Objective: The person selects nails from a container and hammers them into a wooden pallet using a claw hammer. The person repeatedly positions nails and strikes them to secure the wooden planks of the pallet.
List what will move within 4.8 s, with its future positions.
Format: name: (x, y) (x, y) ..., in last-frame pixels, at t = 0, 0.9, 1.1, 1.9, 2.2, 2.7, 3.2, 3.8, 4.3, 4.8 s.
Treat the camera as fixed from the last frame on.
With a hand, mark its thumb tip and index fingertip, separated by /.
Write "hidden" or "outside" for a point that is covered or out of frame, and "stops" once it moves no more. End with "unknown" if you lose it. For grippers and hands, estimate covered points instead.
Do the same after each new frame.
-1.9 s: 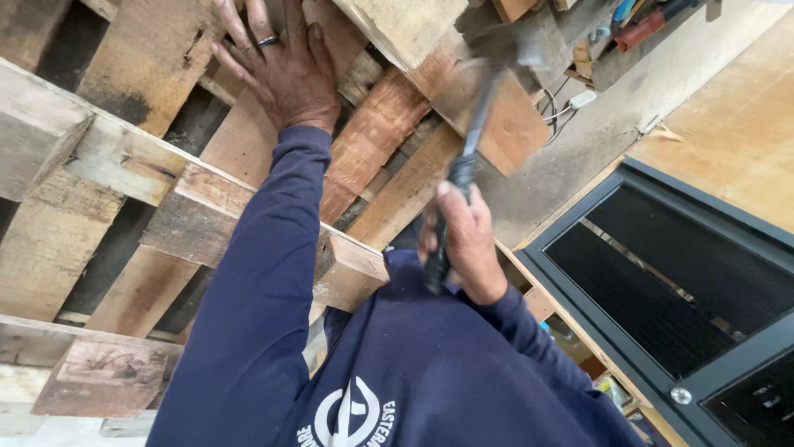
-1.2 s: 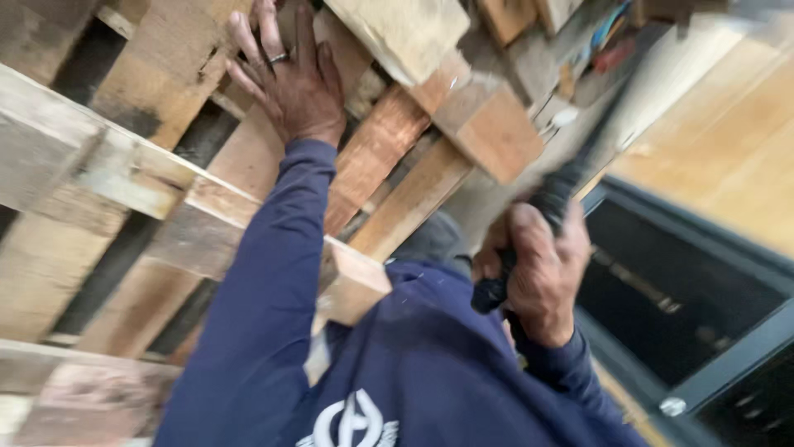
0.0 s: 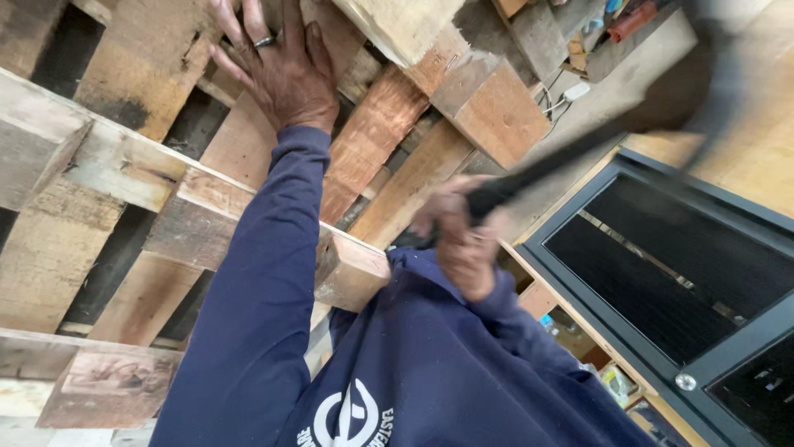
claw hammer with black grip: (577, 149) (436, 121) (420, 122) (424, 126) (442, 145) (427, 132) (438, 125) outside outside outside
left hand: (311, 25)/outside (433, 206)/(397, 150) (401, 194)/(370, 168) (402, 184)/(375, 181) (424, 200)/(392, 187) (405, 186)/(372, 182) (449, 192)/(416, 197) outside outside outside
right hand: (441, 189)/(444, 194) (411, 170)/(388, 166) (471, 155)/(474, 136) (471, 140)/(535, 76) (470, 134)/(533, 71) (474, 141)/(533, 74) (523, 143)/(541, 84) outside outside outside

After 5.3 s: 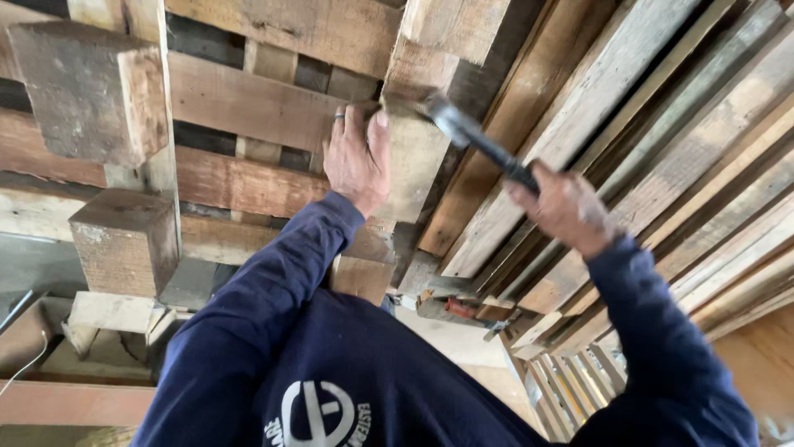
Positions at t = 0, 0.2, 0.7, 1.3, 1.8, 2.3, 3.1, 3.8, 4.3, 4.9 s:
claw hammer with black grip: (486, 147) (527, 145) (493, 152) outside outside outside (256, 77) outside outside (156, 2)
left hand: (383, 123)/(358, 110) (382, 119)/(371, 112) (383, 130)/(371, 126) (16, 49)/outside outside outside (22, 51)/outside (39, 96)/outside (59, 116)/(15, 103) (71, 121)/(28, 109)
right hand: (520, 194)/(530, 187) (531, 194)/(541, 185) (501, 191)/(525, 201) (63, 108)/(147, 100) outside/(47, 46) outside/(31, 19) (242, 132)/(268, 134) (236, 41)/(245, 12) (233, 60)/(256, 17) (180, 55)/(224, 44)

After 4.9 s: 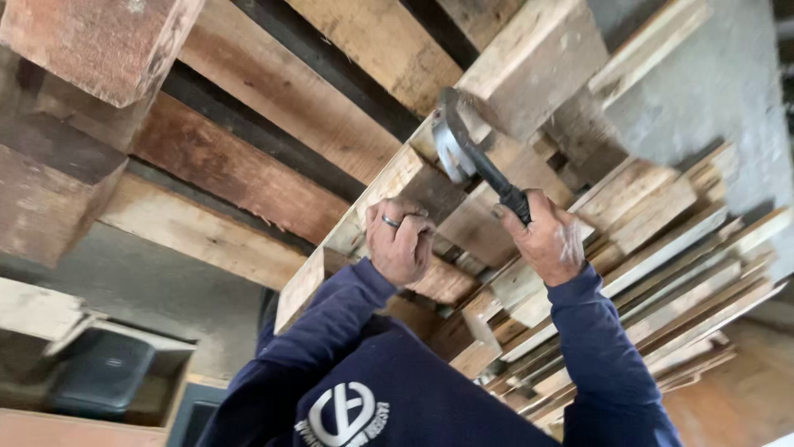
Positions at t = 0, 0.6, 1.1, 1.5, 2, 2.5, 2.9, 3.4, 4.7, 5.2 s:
claw hammer with black grip: (484, 168) (461, 244) (483, 183) (469, 308) (442, 366) (469, 392) (470, 384) (401, 289) (425, 295) (396, 292)
left hand: (423, 235)/(425, 231) (429, 245)/(427, 224) (433, 233)/(430, 231) (313, 269)/(314, 257) (295, 275)/(301, 273) (296, 274)/(299, 273) (297, 277)/(301, 273) (296, 281)/(295, 283) (298, 278)/(293, 280) (324, 287)/(310, 269)
right hand: (504, 215)/(521, 212) (480, 253)/(499, 244) (487, 223)/(503, 220) (447, 355)/(445, 343) (414, 403)/(427, 377) (423, 401)/(421, 374) (407, 374)/(407, 357) (398, 323)/(415, 325) (405, 326)/(413, 311) (385, 317)/(400, 302)

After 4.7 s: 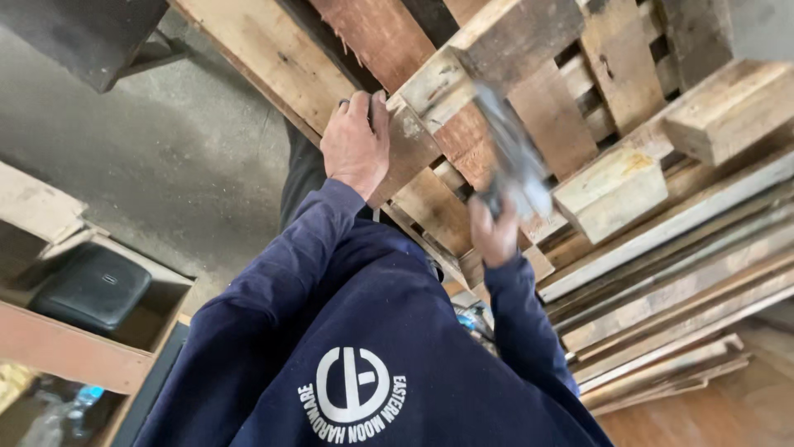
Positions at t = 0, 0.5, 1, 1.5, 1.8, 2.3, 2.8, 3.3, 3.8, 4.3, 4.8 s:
claw hammer with black grip: (502, 168) (472, 158) (465, 131) outside outside outside outside outside outside outside outside
left hand: (383, 99)/(372, 110) (412, 110)/(397, 93) outside outside outside outside outside outside outside outside outside
right hand: (476, 198)/(481, 192) (459, 181)/(472, 174) (457, 186)/(459, 198) outside outside outside outside outside outside outside (273, 0)/(301, 24)

